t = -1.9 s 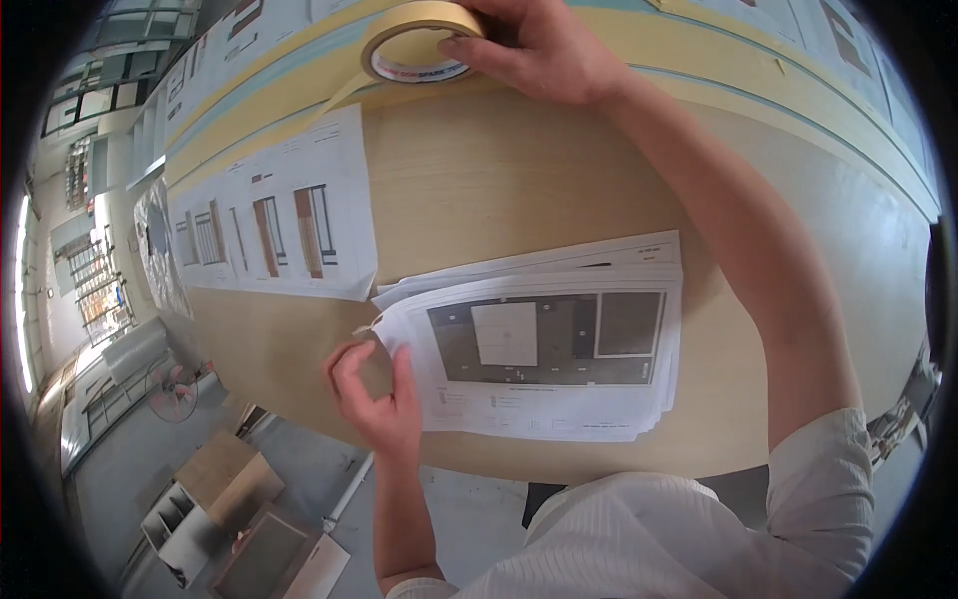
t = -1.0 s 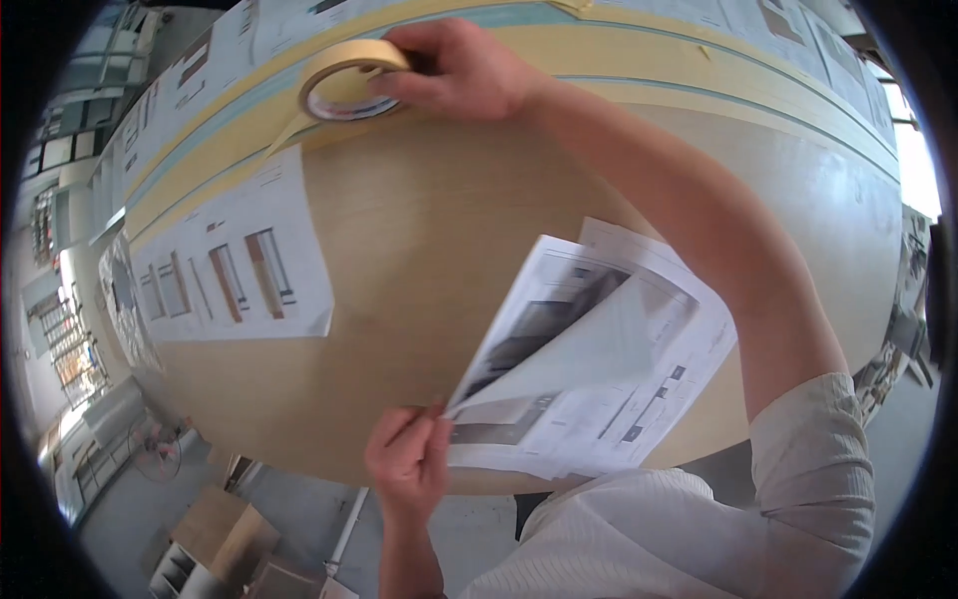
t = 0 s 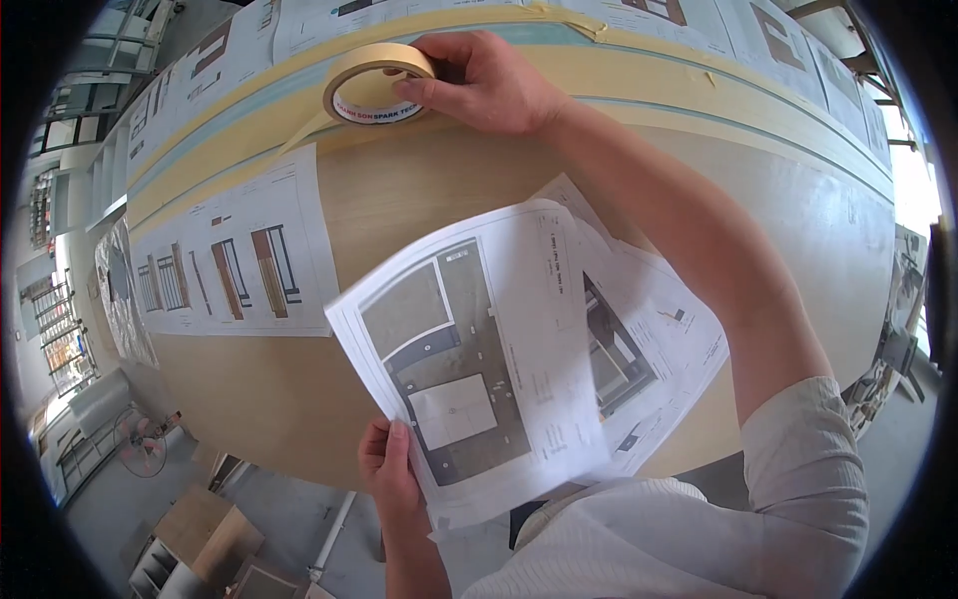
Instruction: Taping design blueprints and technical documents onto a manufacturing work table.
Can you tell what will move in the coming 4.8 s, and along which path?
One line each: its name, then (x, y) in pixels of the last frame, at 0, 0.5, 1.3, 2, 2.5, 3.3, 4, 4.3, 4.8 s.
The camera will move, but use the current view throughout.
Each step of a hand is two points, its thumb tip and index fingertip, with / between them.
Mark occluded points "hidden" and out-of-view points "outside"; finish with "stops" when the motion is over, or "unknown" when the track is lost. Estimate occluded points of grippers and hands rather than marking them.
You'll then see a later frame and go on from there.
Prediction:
dark floor plan sheet: (476, 356) (509, 337) (444, 354) (517, 285) (499, 239) (469, 218) (458, 219) (458, 219) (446, 218)
left hand: (400, 424)/(399, 415) (451, 397)/(442, 393) (348, 397)/(339, 373) (480, 411)/(503, 400) (514, 237)/(456, 201) (410, 185)/(339, 157) (335, 334)/(321, 316) (344, 324)/(329, 328) (362, 315)/(323, 304)
right hand: (397, 92)/(401, 83) (387, 84)/(398, 75) (385, 79)/(394, 65) (409, 47)/(409, 59) (418, 48)/(409, 53) (417, 53)/(407, 58) stops

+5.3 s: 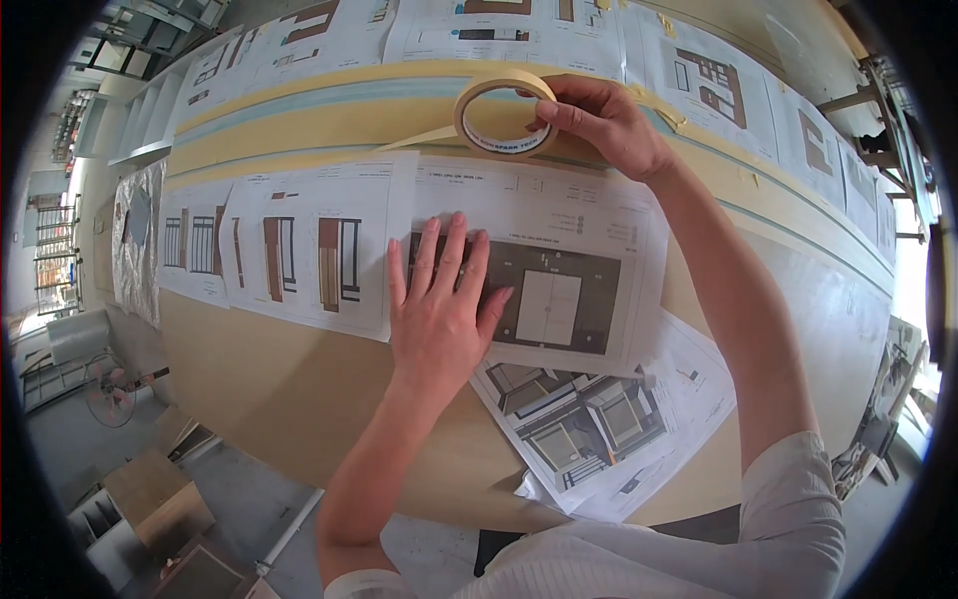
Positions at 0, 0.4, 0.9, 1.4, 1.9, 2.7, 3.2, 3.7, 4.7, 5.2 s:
yellow masking tape roll: (506, 114) (499, 121) (502, 122) (484, 149) (480, 143) (464, 121) (459, 114) (475, 126) (592, 165) hidden
left hand: (498, 291)/(480, 237) (470, 251)/(435, 193) (464, 243)/(456, 200) (470, 246)/(457, 203) (472, 245)/(458, 203) (469, 243)/(458, 203) (464, 240)/(460, 202) unknown
right hand: (539, 106)/(523, 98) (535, 122)/(519, 106) (523, 128)/(518, 99) (503, 169)/(483, 133) (491, 162)/(472, 126) (472, 137)/(460, 109) (465, 136)/(444, 102) (477, 138)/(468, 111) (579, 181)/(549, 157) (581, 184)/(567, 181)

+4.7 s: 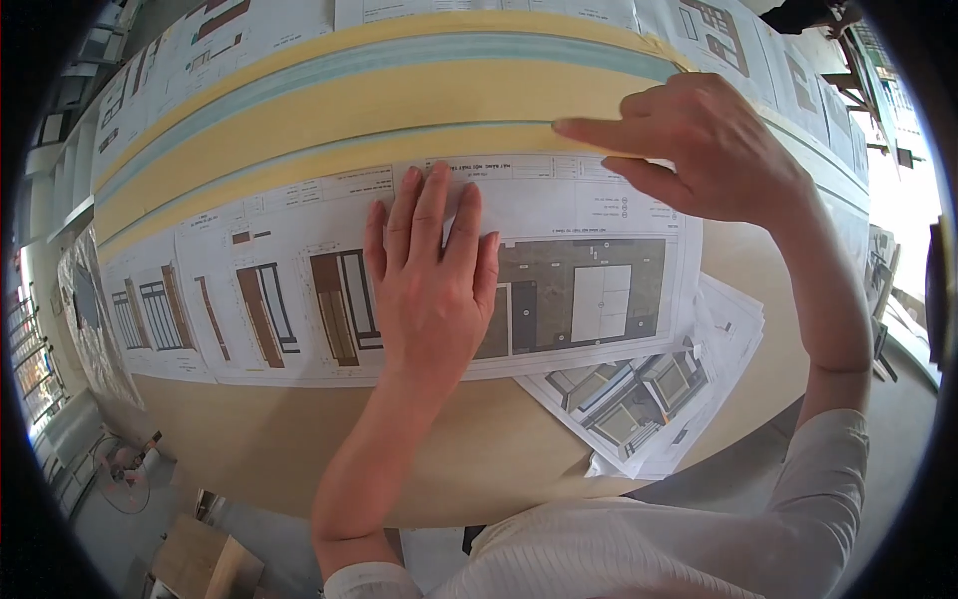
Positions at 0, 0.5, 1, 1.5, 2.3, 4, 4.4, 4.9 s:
yellow masking tape roll: (636, 138) hidden hidden hidden hidden (647, 164) (658, 126) (665, 166)
left hand: (485, 240)/(469, 199) (482, 242)/(467, 199) (479, 244)/(467, 199) (482, 244)/(467, 200) (458, 231)/(427, 177) (513, 180)/(438, 131) (518, 187)/(444, 136) (526, 190)/(449, 138)
right hand: (621, 155)/(583, 129) (618, 156)/(596, 152) (619, 155)/(595, 152) (625, 154)/(598, 143) (626, 163)/(596, 148) (665, 199)/(643, 165) (668, 148)/(640, 109) (674, 202)/(655, 157)

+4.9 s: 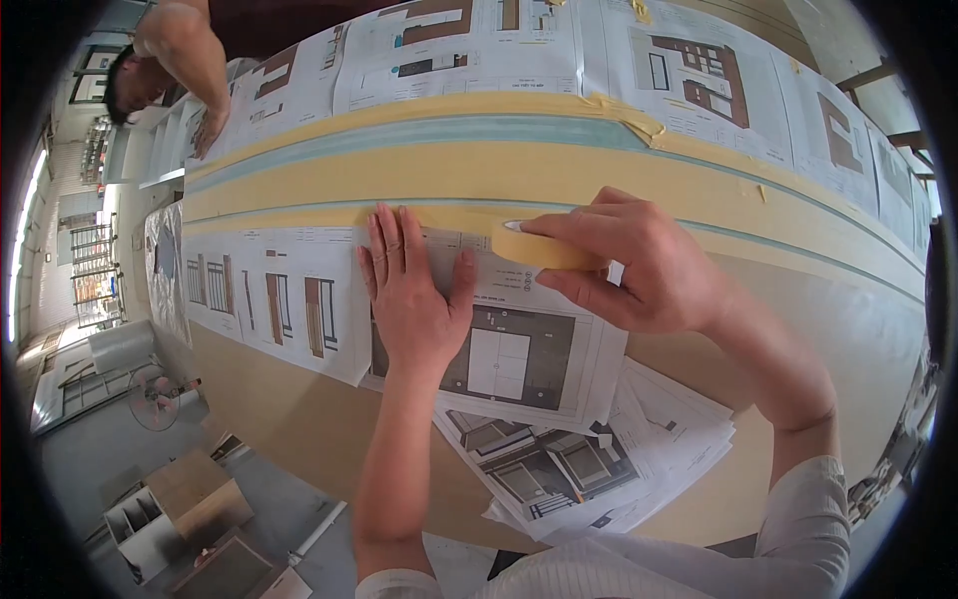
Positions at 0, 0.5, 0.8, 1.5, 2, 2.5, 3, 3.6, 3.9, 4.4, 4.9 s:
yellow masking tape roll: (548, 244) (581, 230) (631, 224) (664, 218) hidden hidden hidden hidden hidden hidden hidden
right hand: (558, 281)/(531, 235) (585, 260)/(564, 210) (631, 241)/(598, 201) (660, 221)/(624, 196) (669, 244)/(641, 233) (673, 230)/(641, 223) (677, 239)/(639, 228) (677, 256)/(652, 244) (679, 257)/(661, 250) (675, 253)/(664, 250) (689, 267)/(643, 242)

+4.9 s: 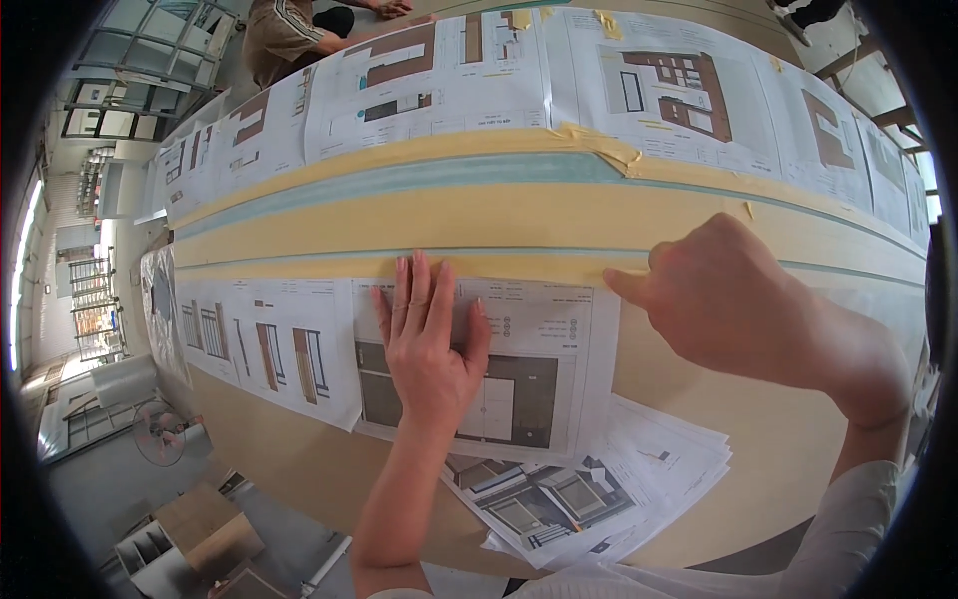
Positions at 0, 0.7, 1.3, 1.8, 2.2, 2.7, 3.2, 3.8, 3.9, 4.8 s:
yellow masking tape roll: hidden hidden hidden hidden hidden hidden hidden hidden (631, 269) (654, 241)
stack of design printouts: (584, 487) (584, 487) (584, 487) (584, 487) (584, 487) (584, 487) (584, 487) (584, 487) (584, 487) (635, 478)
left hand: (466, 307)/(443, 264) (469, 310)/(415, 257) (469, 307)/(398, 252) (466, 310)/(423, 249) (468, 307)/(424, 250) (475, 307)/(424, 252) (443, 299)/(378, 256) (590, 321)/(551, 259) (590, 316)/(553, 255) (617, 507)/(565, 500)
right hand: (672, 299)/(623, 277) (694, 309)/(645, 279) (688, 302)/(648, 277) (678, 303)/(637, 280) (674, 293)/(641, 277) (666, 284)/(657, 285) (656, 279)/(661, 286) (654, 276)/(646, 272) (658, 270)/(631, 247) (677, 262)/(662, 239)

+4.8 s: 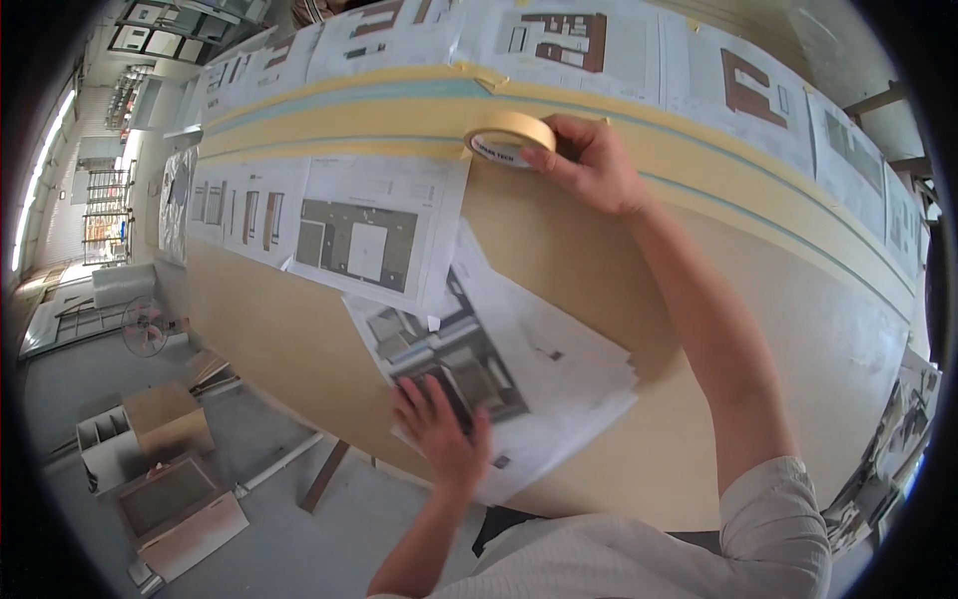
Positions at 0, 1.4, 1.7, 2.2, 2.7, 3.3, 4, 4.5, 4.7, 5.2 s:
yellow masking tape roll: (509, 139) (503, 147) (503, 148) (503, 150) (491, 152) (508, 151) (502, 151) (505, 157) stops
stack of design printouts: (486, 364) (632, 374) stops
left hand: (483, 411)/(430, 379) (534, 324)/(520, 299) (530, 322)/(517, 301) (529, 325)/(519, 305) (836, 341)/(845, 293) (789, 261)/(794, 241) (774, 223)/(781, 204) (770, 203)/(780, 187) (776, 202)/(787, 186) (784, 201)/(795, 181)
right hand: (525, 156)/(524, 143) (518, 169)/(518, 150) (518, 172)/(513, 149) (520, 172)/(517, 155) (508, 173)/(510, 154) (526, 175)/(524, 154) (522, 176)/(522, 154) (526, 181)/(527, 163) stops

